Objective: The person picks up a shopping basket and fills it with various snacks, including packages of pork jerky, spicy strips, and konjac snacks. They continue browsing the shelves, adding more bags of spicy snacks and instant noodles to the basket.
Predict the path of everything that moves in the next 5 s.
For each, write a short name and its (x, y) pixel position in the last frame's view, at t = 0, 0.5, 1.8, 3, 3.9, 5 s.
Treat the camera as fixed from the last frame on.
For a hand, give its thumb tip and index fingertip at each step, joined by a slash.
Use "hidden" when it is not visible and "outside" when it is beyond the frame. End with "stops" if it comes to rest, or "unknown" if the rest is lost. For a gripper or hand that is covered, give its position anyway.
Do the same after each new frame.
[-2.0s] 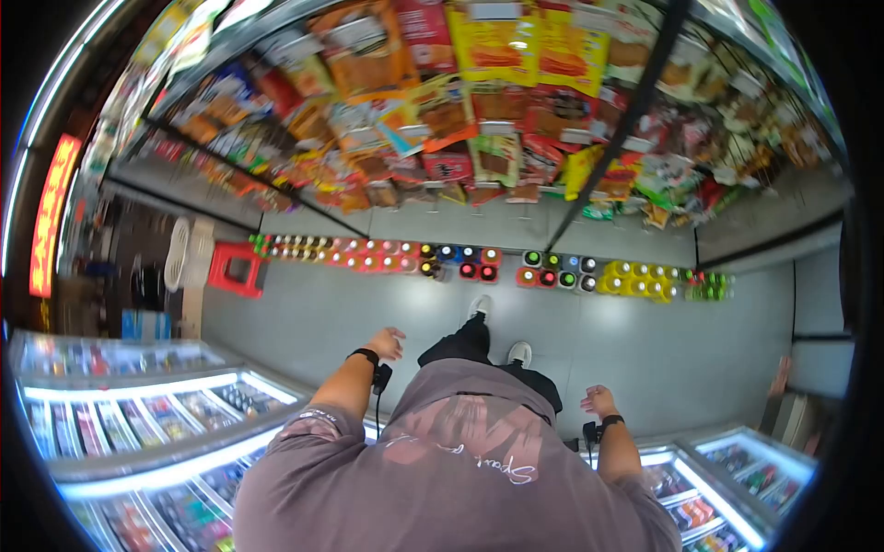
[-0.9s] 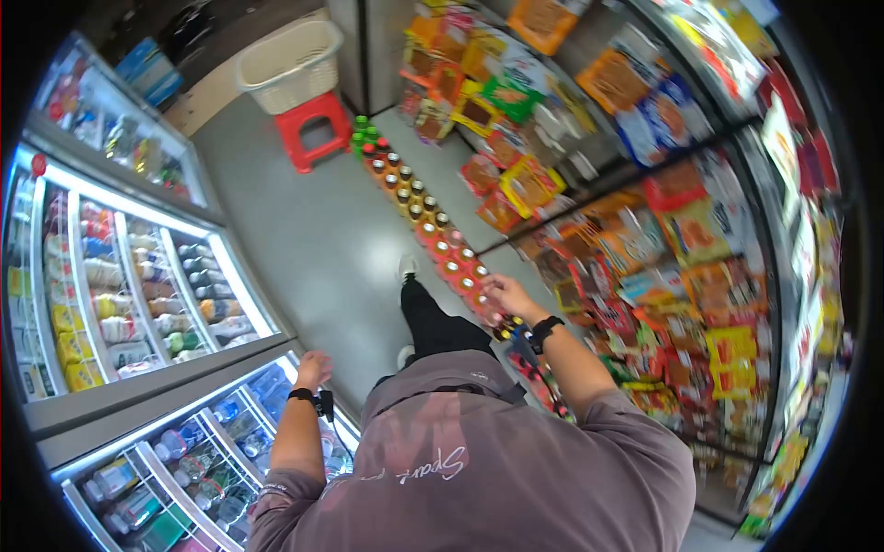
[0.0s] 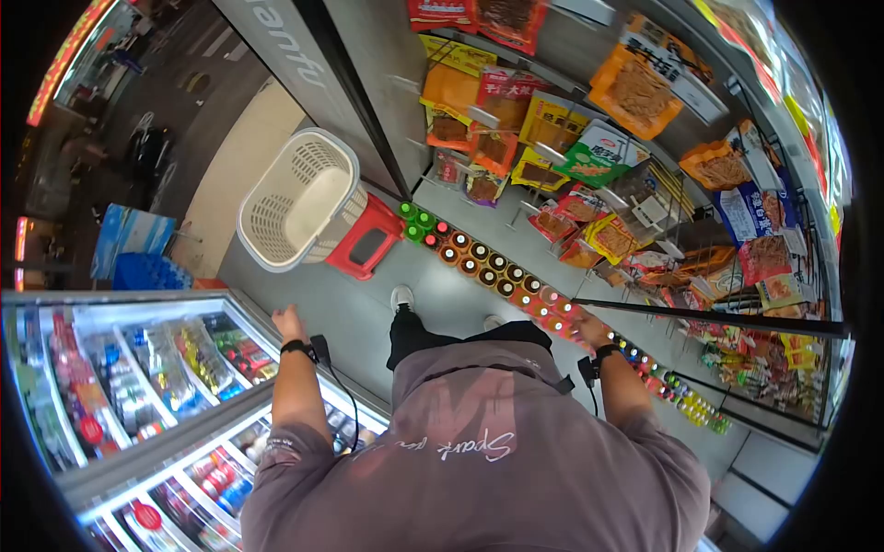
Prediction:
beige plastic shopping basket: (301, 201) (300, 199) (400, 264) (489, 319) (474, 320) (492, 338)
clear gold-edged jerky packs: (649, 201) (649, 201) (649, 201) (649, 201) (651, 201) (637, 237)
left hand: (292, 303)/(277, 307) (249, 242)/(246, 249) (347, 272)/(358, 241) (466, 347)/(453, 310) (388, 348)/(383, 328) (429, 357)/(424, 338)
right hand: (574, 320)/(571, 321) (511, 326)/(513, 324) (487, 296)/(502, 291) (645, 266)/(658, 263) (655, 220)/(670, 215) (654, 246)/(661, 232)

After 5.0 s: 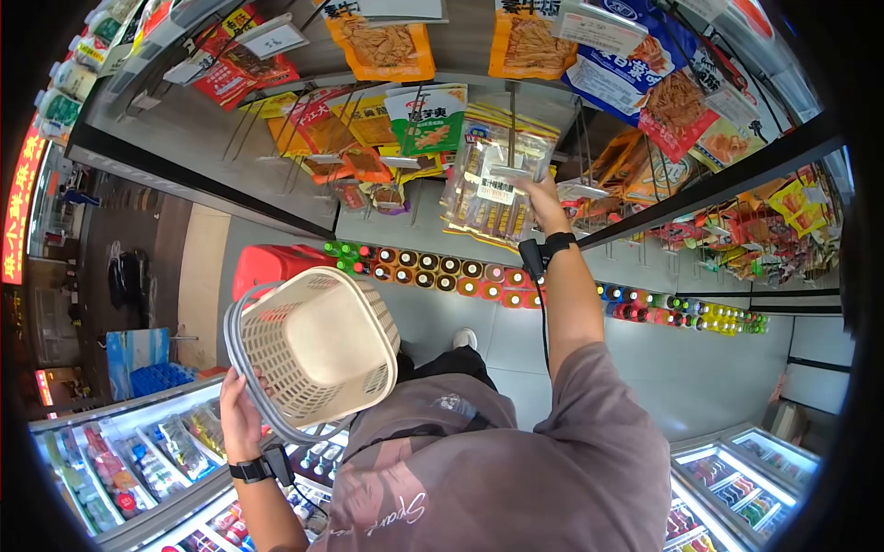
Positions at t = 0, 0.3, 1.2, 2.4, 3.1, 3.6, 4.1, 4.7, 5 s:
beige plastic shopping basket: (318, 351) (313, 352) (265, 310) (217, 326) (188, 325) (215, 309) (224, 291) (241, 296) (226, 286)
clear gold-edged jerky packs: (496, 179) (497, 202) (453, 280) (301, 303) (273, 292) (224, 304) (243, 281) (260, 298) (239, 287)
green and white konjac snack bag: (427, 119) (427, 119) (427, 119) (427, 119) (427, 119) (427, 119) (428, 118) (411, 193) (393, 231)
left hand: (241, 378)/(247, 364) (239, 375)/(246, 359) (234, 305)/(247, 291) (207, 337)/(240, 305) (169, 348)/(204, 306) (175, 328)/(205, 297) (155, 338)/(176, 313) (169, 318)/(189, 295) (175, 307)/(197, 279)
right hand: (512, 180)/(523, 159) (518, 204)/(526, 181) (493, 281)/(497, 266) (326, 303)/(346, 263) (273, 326)/(280, 320) (444, 216)/(451, 211) (453, 115)/(467, 106) (439, 171)/(438, 164) (423, 209)/(424, 194)

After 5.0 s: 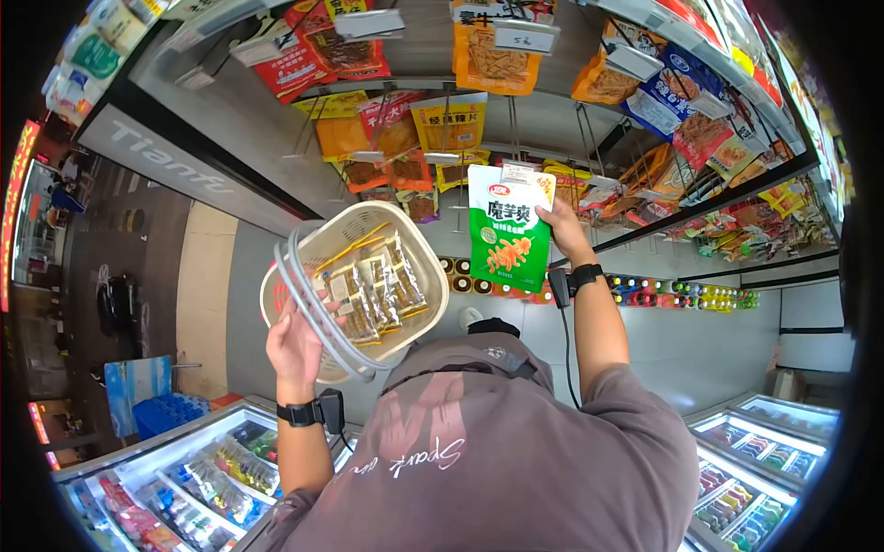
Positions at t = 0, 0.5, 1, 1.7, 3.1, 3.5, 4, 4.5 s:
beige plastic shopping basket: (356, 287) (322, 295) (306, 305) (336, 286) (294, 305) (292, 314) (282, 322) (306, 306)
clear gold-edged jerky packs: (373, 287) (345, 294) (335, 331) (368, 270) (320, 296) (318, 311) (331, 299) (346, 286)
green and white konjac snack bag: (510, 228) (454, 282) (332, 276) (325, 300) (291, 297) (291, 308) (286, 347) hidden
yellow spicy strips bag: (449, 126) (449, 126) (449, 126) (449, 126) (441, 223) (444, 277) (337, 295) (317, 301)
left hand: (285, 318)/(305, 283) (289, 298)/(310, 270) (252, 318)/(286, 275) (261, 335)/(281, 299) (246, 325)/(270, 295) (254, 317)/(277, 292) (251, 326)/(275, 292) (260, 331)/(284, 296)
right hand: (536, 207)/(531, 196) (496, 259)/(494, 246) (363, 282)/(356, 264) (490, 163)/(502, 153) (473, 193)/(469, 186) (464, 239)/(465, 234) (342, 263)/(342, 252) (362, 278)/(363, 265)

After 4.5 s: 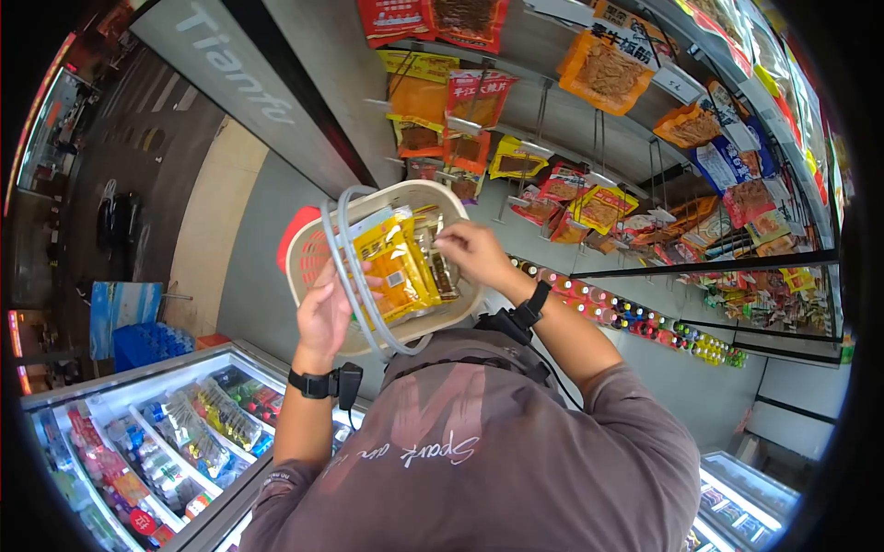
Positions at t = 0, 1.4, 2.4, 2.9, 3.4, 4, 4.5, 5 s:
beige plastic shopping basket: (385, 266) (383, 268) (300, 280) (293, 286) (282, 254) (274, 231) (258, 238) (240, 257)
clear gold-edged jerky packs: (437, 254) (422, 232) (346, 300) (342, 293) (326, 231) (313, 205) (302, 219) (270, 247)
yellow spicy strips bag: (395, 264) (386, 275) (317, 280) (288, 247) (276, 225) (255, 213) (250, 214) (238, 230)
red-edged spicy slices bag: (478, 98) (470, 155) (398, 261) (294, 302) (290, 270) (274, 257) (265, 259) (251, 275)
yellow and orange snack pack: (417, 86) (417, 86) (417, 86) (417, 86) (417, 86) (423, 90) (397, 141) (390, 220)
left hand: (327, 285)/(355, 249) (294, 328)/(308, 298) (280, 272)/(303, 250) (256, 290)/(280, 262) (228, 274)/(245, 260) (191, 271)/(211, 262) (196, 257)/(218, 247) (211, 251)/(231, 242)
right hand: (439, 249)/(440, 235) (495, 136)/(494, 130) (410, 230)/(411, 220) (315, 239)/(317, 225) (446, 136)/(460, 137) (441, 94)/(442, 95) (424, 122)/(423, 120) (419, 191)/(416, 189)

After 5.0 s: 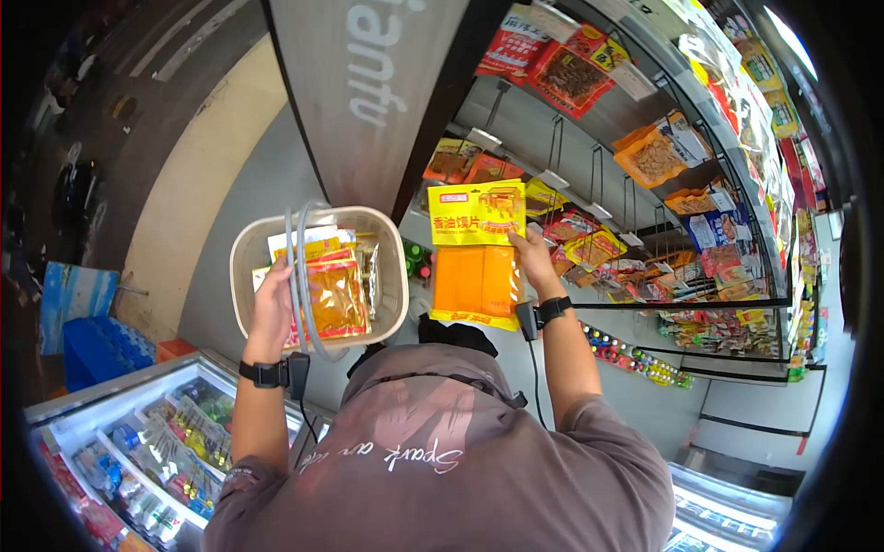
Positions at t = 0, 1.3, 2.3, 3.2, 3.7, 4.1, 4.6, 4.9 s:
beige plastic shopping basket: (320, 277) (336, 291) (301, 258) (307, 244) stops
yellow spicy strips bag: (312, 241) (290, 273) hidden hidden hidden hidden hidden hidden
red-edged spicy slices bag: (329, 299) (288, 295) (313, 311) (315, 299) (310, 301) (311, 300) (327, 243) (327, 243)
yellow and orange snack pack: (477, 254) (356, 286) (298, 246) (303, 234) (293, 237) (292, 240) (291, 247) (291, 247)
yellow and orange snack pack: hidden hidden (340, 252) (344, 235) (329, 229) stops
left hand: (283, 266)/(302, 255) (310, 294)/(335, 266) (256, 230)/(266, 224) (284, 221)/(281, 213) (283, 258)/(277, 253) (288, 266)/(269, 255) (265, 317)/(251, 312) (256, 307)/(248, 299)
right hand: (510, 232)/(502, 228) (378, 275)/(390, 250) (504, 365)/(503, 366) (364, 302)/(352, 275) (326, 305)/(316, 276) (344, 258)/(347, 247) (368, 244)/(369, 236) (355, 242)/(355, 229)

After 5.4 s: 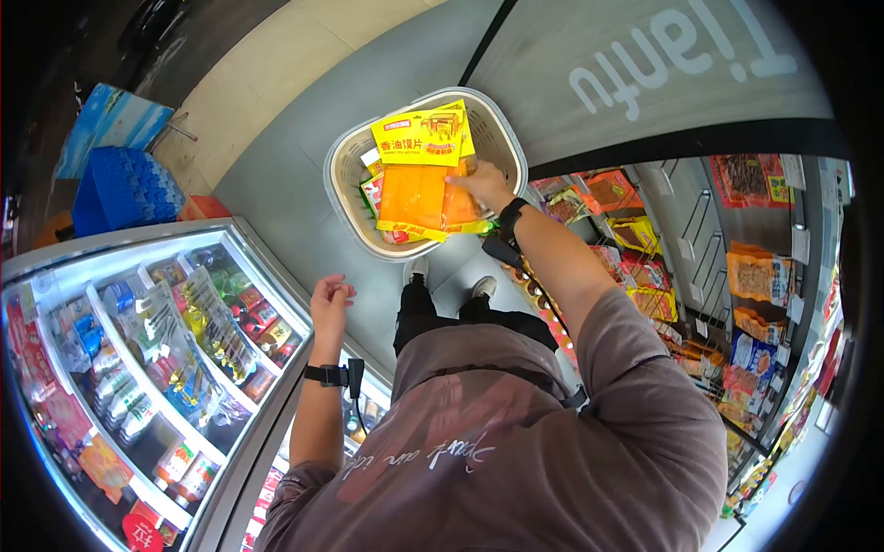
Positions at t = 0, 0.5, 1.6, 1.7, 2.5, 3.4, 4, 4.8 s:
yellow and orange snack pack: (463, 182) (468, 168) (617, 239) (622, 230) (631, 199) (640, 153) (656, 148) (656, 148)
left hand: (343, 287)/(343, 277) (375, 225)/(379, 214) (494, 260)/(495, 245) (477, 256)/(477, 243) (516, 249)/(511, 240) (481, 275)/(476, 265) (479, 284)/(474, 271) (440, 248)/(432, 238)
right hand: (451, 179)/(472, 172) (471, 183)/(474, 169) (619, 261)/(624, 251) (624, 253)/(628, 242) (635, 220)/(635, 214) (637, 173)/(640, 175) (652, 177)/(661, 184) (609, 207)/(611, 198)

